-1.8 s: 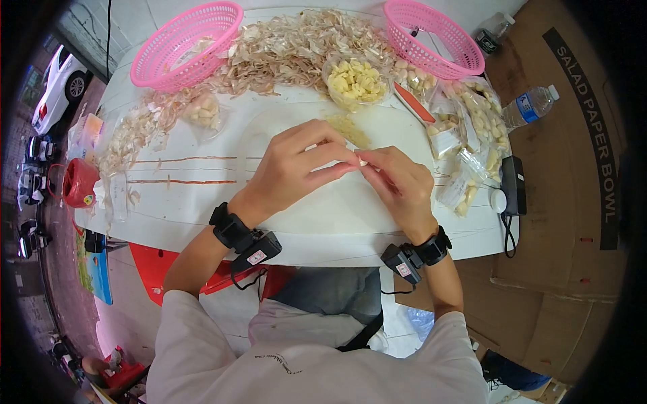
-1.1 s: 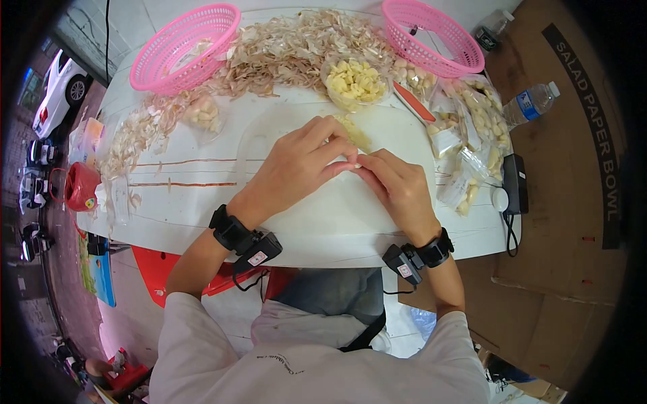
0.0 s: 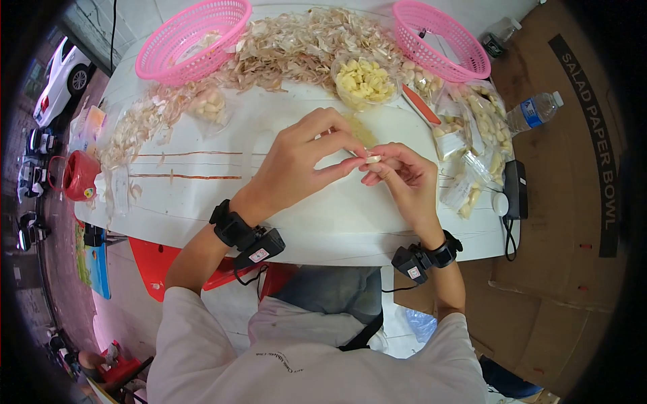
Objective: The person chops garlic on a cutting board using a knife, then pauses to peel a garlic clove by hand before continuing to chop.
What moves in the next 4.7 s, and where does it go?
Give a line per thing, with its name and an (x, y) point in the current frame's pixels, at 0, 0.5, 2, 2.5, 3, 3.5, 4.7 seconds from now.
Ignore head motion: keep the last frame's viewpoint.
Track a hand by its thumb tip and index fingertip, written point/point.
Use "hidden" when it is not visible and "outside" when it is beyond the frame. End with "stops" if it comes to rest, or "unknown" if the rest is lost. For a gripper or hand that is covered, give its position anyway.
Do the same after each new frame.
garlic clove: (373, 160) (362, 162) (371, 155) (362, 154) (362, 157) (384, 146) (372, 149)
left hand: (350, 162)/(356, 152) (345, 171)/(350, 159) (345, 160)/(353, 149) (344, 161)/(352, 152) (343, 158)/(343, 151) (316, 137)/(307, 135) (281, 109)/(280, 99)
right hand: (371, 164)/(364, 149) (363, 171)/(354, 152) (373, 160)/(366, 145) (362, 167)/(358, 137) (366, 165)/(352, 143) (389, 144)/(366, 133) (372, 152)/(358, 141)

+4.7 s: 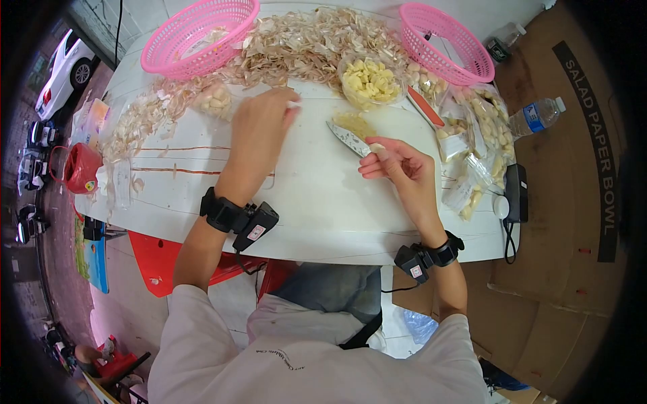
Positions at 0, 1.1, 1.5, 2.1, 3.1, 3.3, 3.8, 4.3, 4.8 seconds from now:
garlic clove: (377, 148) (366, 157) (365, 148) (369, 154) (370, 157) (370, 157) (371, 157) (372, 164) (363, 147)
left hand: (287, 107)/(287, 96) (358, 157)/(360, 150) (358, 149)/(358, 143) (364, 157)/(364, 152) (362, 161)/(362, 155) (362, 161)/(362, 155) (361, 161)/(364, 153) (362, 167)/(367, 157) (354, 150)/(360, 145)
right hand: (378, 151)/(364, 140) (366, 167)/(370, 148) (368, 174)/(365, 166) (379, 163)/(378, 151) (378, 167)/(378, 155) (376, 167)/(379, 156) (377, 167)/(383, 157) stops

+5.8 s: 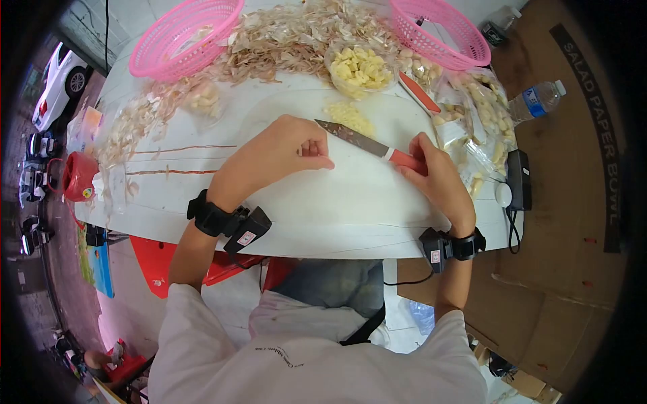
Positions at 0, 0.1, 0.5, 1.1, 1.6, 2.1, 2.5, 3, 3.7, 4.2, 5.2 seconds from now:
garlic clove: (330, 143) (328, 144) (320, 146) (311, 143) (311, 143) (316, 132) stops
knife with orange-red handle: (376, 147) (378, 145) (368, 141) (368, 135) (354, 135) (349, 130) (343, 138) stops
left hand: (327, 159)/(317, 155) (324, 162)/(318, 157) (316, 148)/(312, 142) (270, 125)/(263, 125) (295, 147)/(293, 137) (313, 135)/(310, 128) (311, 136)/(307, 130) stops
right hand: (401, 171)/(414, 159) (401, 169)/(413, 156) (389, 167)/(396, 152) (390, 162)/(394, 145) (378, 161)/(377, 140) (372, 160)/(369, 137) (364, 167)/(364, 146) (363, 166)/(359, 147) (365, 168)/(363, 147) stops

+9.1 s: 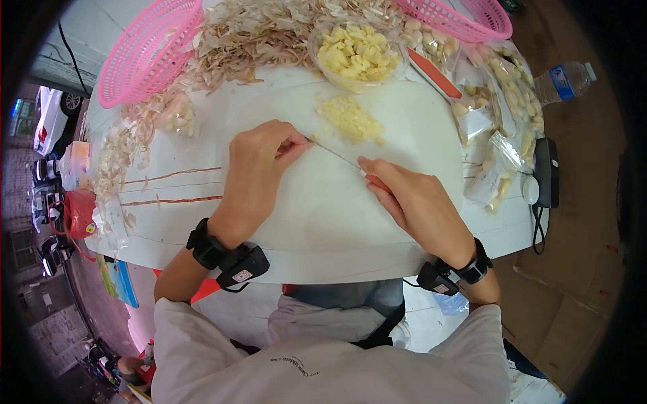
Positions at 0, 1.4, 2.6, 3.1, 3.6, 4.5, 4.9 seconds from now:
knife with orange-red handle: (350, 163) (358, 147) hidden (358, 152) (357, 151) (360, 143) (360, 145)
left hand: (303, 146)/(296, 144) (276, 148)/(251, 125) (264, 142)/(254, 136) (255, 156)/(247, 150) (255, 148)/(250, 139) (288, 131)/(277, 126) (275, 140)/(263, 123)
right hand: (375, 193)/(362, 162) (385, 182)/(383, 155) unknown

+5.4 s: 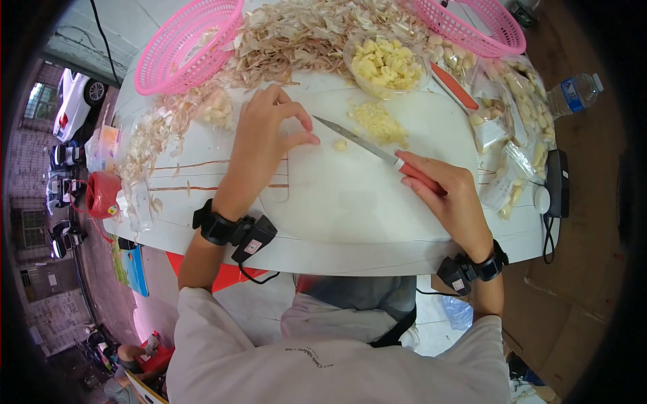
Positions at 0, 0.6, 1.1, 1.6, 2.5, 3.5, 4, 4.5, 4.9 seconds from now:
left hand: (312, 145)/(300, 124) (314, 141)/(321, 126) (330, 154)/(331, 146) (333, 154)/(330, 147) (331, 148)/(330, 139) (333, 149)/(333, 143) (331, 147)/(335, 138) (309, 125)/(318, 108) (315, 134)/(333, 121)
right hand: (406, 185)/(400, 155) (409, 180)/(409, 159) (408, 187)/(407, 167) (406, 188)/(393, 156) (410, 186)/(399, 149) (403, 185)/(390, 154) (404, 184)/(394, 150) (401, 185)/(389, 149) (399, 187)/(385, 150)

